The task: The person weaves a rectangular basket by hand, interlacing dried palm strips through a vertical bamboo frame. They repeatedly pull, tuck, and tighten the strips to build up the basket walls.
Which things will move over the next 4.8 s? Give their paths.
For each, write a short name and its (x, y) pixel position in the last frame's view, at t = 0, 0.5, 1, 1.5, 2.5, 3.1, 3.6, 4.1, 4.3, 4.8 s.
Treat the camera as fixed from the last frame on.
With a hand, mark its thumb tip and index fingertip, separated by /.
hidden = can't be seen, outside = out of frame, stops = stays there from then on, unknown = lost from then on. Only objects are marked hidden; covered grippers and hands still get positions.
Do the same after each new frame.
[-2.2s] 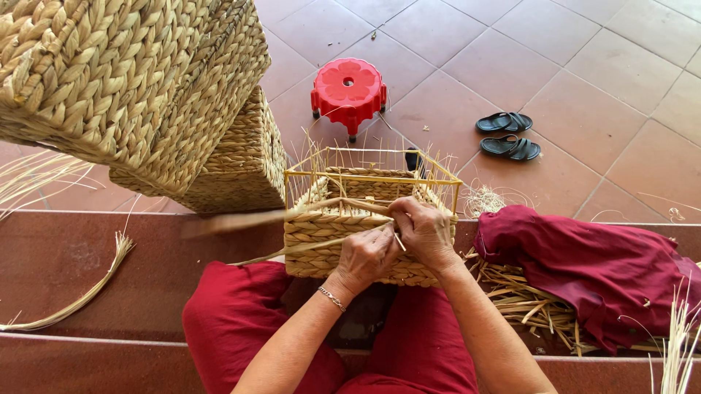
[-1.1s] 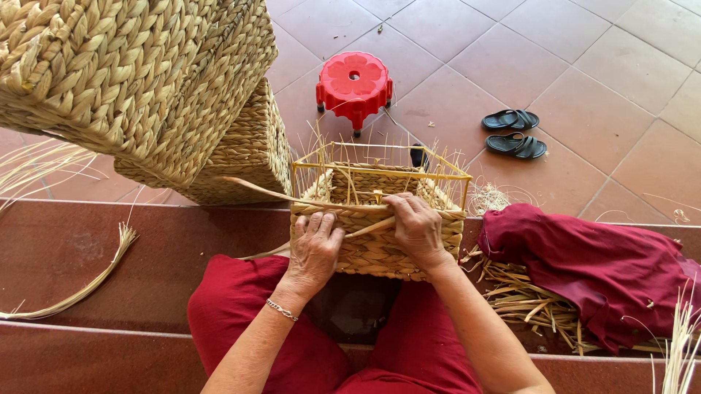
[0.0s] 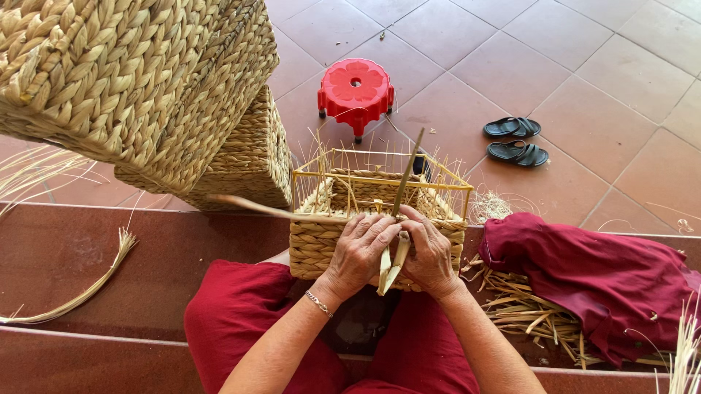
unfinished woven basket with yellow frame: (378, 219) (380, 218) (380, 220) (386, 226) (386, 224) (391, 224) (394, 221) (390, 217) stops
bunch of dried weaving strips: (389, 241) (387, 233) (381, 238) (399, 247) (374, 215) (344, 202) (347, 207) (386, 210) (363, 222) (332, 258)
left hand: (389, 242)/(398, 219) (345, 211)/(351, 206) (354, 171)/(357, 165) (379, 243)/(397, 242) (360, 214)/(353, 216) (348, 181)/(347, 183) (298, 201)/(298, 192) (358, 250)/(355, 244) (375, 251)/(369, 223) (356, 235)/(354, 244)
right hand: (390, 240)/(404, 224) (374, 256)/(393, 231) (367, 257)/(385, 237) (374, 274)/(398, 271) (403, 250)/(397, 234) (386, 228)/(373, 208) (383, 213)/(379, 207) (414, 220)/(414, 197) (366, 276)/(354, 256) (396, 216)/(395, 201)

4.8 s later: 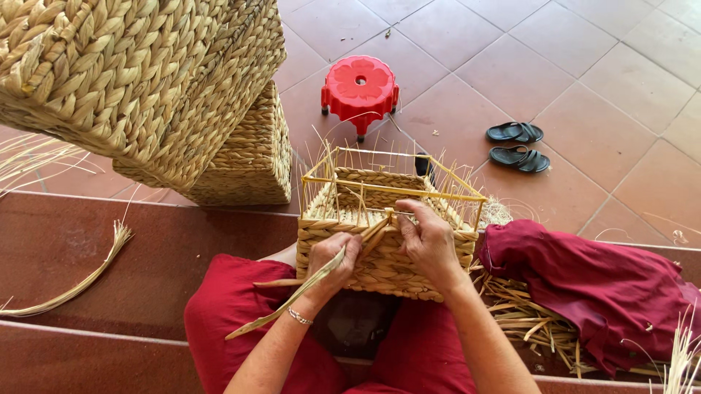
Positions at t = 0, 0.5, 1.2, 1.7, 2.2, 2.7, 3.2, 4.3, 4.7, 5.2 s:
unfinished woven basket with yellow frame: (390, 223) (391, 223) (392, 224) (391, 224) (390, 225) (383, 226) (377, 224) (370, 224) (390, 228) (396, 231)
bunch of dried weaving strips: (334, 260) (320, 253) (315, 245) (327, 230) stops
left hand: (358, 237)/(355, 245) (334, 243)/(339, 259) (319, 239)/(324, 256) (315, 255)/(324, 269) (380, 183)/(386, 187) (369, 194)/(373, 198) (379, 186)/(382, 193) (417, 200)/(417, 202) (436, 205)/(453, 189) (346, 182)/(348, 181)
right hand: (399, 219)/(399, 204) (400, 213)/(396, 203) (389, 217)/(401, 218) (407, 193)/(413, 192) (417, 192)/(413, 183) (399, 196)/(405, 196) (473, 181)/(476, 176) (456, 203)/(455, 202) (476, 202)/(471, 205) (487, 204)/(479, 209)

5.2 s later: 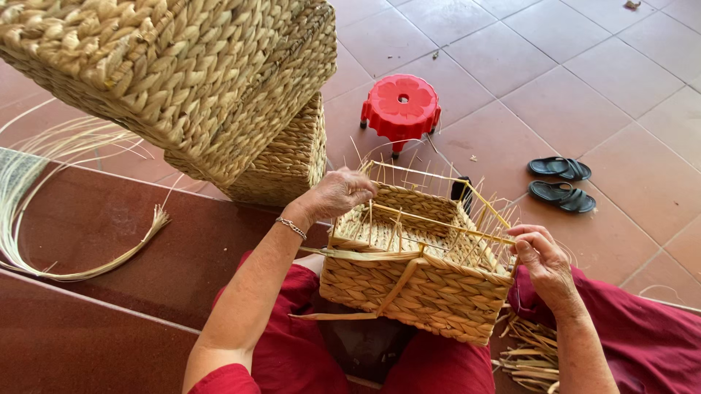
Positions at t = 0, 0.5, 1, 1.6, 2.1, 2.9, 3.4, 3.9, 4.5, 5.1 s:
unfinished woven basket with yellow frame: (419, 254) (414, 251) (406, 242) (392, 234) (417, 241) stops
bunch of dried weaving strips: (367, 257) (367, 257) (367, 257) (367, 257) (367, 257) (367, 257) (367, 257) (326, 249) (319, 248) (318, 267)
long dried palm strip: hidden hidden hidden hidden (510, 354) (345, 314) (284, 295) (277, 258) (351, 300) (376, 226)
left hand: (375, 198)/(377, 197) (357, 183)/(367, 170) (338, 188)/(347, 181) (309, 177)/(315, 177) (334, 277)/(339, 267) (264, 297)/(270, 287) (384, 297)/(391, 276) (394, 256)/(391, 244) (396, 258)/(397, 242) (393, 243)/(393, 245)
right hand: (519, 240)/(510, 244) (516, 235)/(510, 235) (513, 235)/(513, 224) (490, 365)/(487, 360) (445, 355)/(441, 355) (432, 324)/(418, 316) (340, 298)/(347, 279) (405, 279)/(397, 262) (403, 255)/(405, 245) (415, 242)/(418, 237)

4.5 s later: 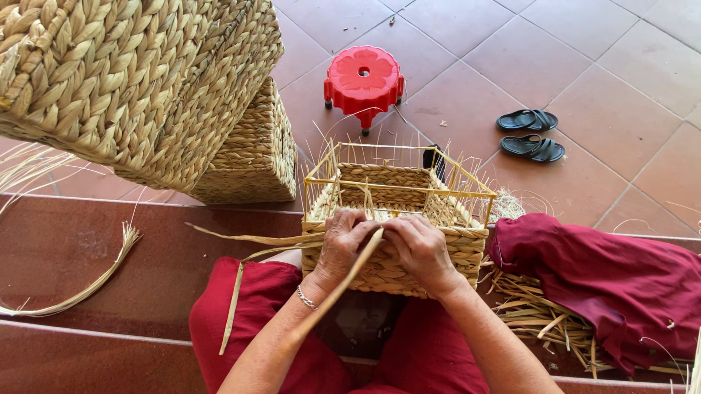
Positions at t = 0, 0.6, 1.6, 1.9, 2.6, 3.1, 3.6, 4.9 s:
unfinished woven basket with yellow frame: (394, 219) (397, 220) (402, 219) (403, 219) (405, 219) (407, 219) stops
bunch of dried weaving strips: (279, 247) (289, 266) (345, 263) (339, 260) (269, 254) (316, 242) (360, 244) (336, 269)
long dried palm strip: (340, 285) (354, 207) (346, 230) (317, 222) (291, 223) (294, 214) (330, 207) (269, 231)
left hand: (379, 236)/(377, 220) (374, 221)/(375, 223) (340, 232)/(331, 231) (331, 219)/(313, 218) (343, 232)/(347, 220) (375, 209)/(372, 199) (355, 237)/(360, 217) (331, 229)/(325, 217)
right hand: (385, 232)/(385, 222) (395, 217)/(397, 212) (386, 215)/(388, 215) (387, 211)/(395, 204) (381, 219)/(381, 212) (390, 217)/(387, 209) (376, 231)/(376, 218) (379, 211)/(388, 199)

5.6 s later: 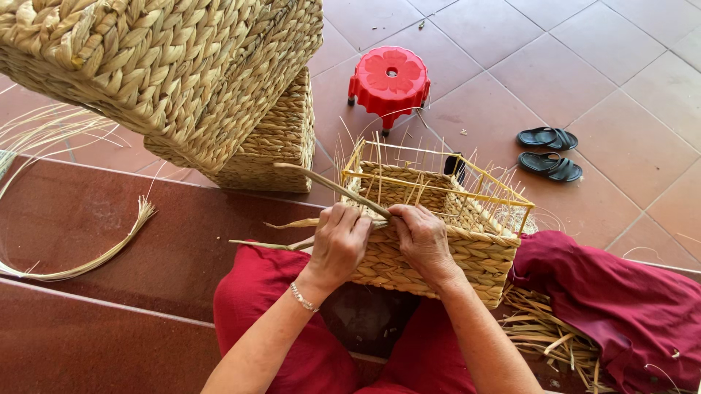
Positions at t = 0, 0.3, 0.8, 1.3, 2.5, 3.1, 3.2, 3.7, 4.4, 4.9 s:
unfinished woven basket with yellow frame: (429, 224) (429, 224) (428, 225) (414, 224) (391, 214) (414, 213) (414, 213) (414, 213) (437, 209) (439, 206)
bunch of dried weaving strips: (307, 235) (303, 244) (349, 243) (354, 246) (354, 246) (354, 246) (354, 246) (354, 246) (378, 247) (384, 245)
long dried palm strip: (334, 186) (353, 177) (328, 214) hidden hidden hidden hidden hidden hidden hidden
long dried palm strip: hidden hidden hidden hidden (480, 303) (427, 320) (407, 325) (313, 277) (271, 295) (256, 276)
left hand: (370, 220)/(367, 215) (376, 211)/(372, 213) (348, 212)/(330, 208) (339, 216)/(330, 219) (316, 220)/(313, 217) (404, 322)/(410, 325) (389, 331)/(396, 328) (222, 266)/(228, 258) (352, 235)/(336, 211) (386, 215)/(383, 208)
right hand: (392, 217)/(390, 208) (397, 212)/(398, 207) (395, 222)/(389, 214) (502, 241)/(509, 227) (469, 287)/(474, 297) (338, 384)/(334, 383) (323, 382)/(313, 382) (434, 285)/(422, 277) (417, 230)/(423, 214) (411, 225)/(414, 219)

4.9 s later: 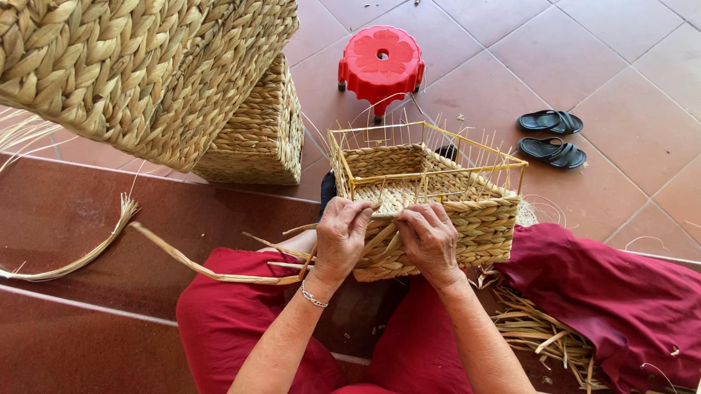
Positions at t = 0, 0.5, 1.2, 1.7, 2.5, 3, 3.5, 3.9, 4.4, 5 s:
bunch of dried weaving strips: (367, 243) (305, 255) (317, 239) (266, 257) (311, 245) (347, 232) (340, 233) (334, 233) (339, 229) (358, 219)
long dried palm strip: (235, 277) (245, 278) (267, 284) (261, 245) (267, 252) (266, 251) (258, 245) (247, 248) (259, 246) (319, 136)
left hand: (370, 211)/(368, 203) (389, 222)/(386, 218) (381, 267)/(372, 237) (344, 226)/(330, 216) (363, 213)/(364, 215) (342, 220)/(342, 189) (320, 235)/(318, 235) (305, 236)/(306, 224) (329, 238)/(334, 228) (357, 203)/(359, 192)
right hand: (397, 220)/(401, 215) (407, 229)/(404, 224) (397, 205)/(406, 191) (389, 228)/(384, 210) (390, 210)/(386, 203) (378, 220)/(380, 214) (381, 203)/(386, 207) (383, 203)/(392, 186) (376, 231)/(369, 213) (381, 198)/(389, 187)

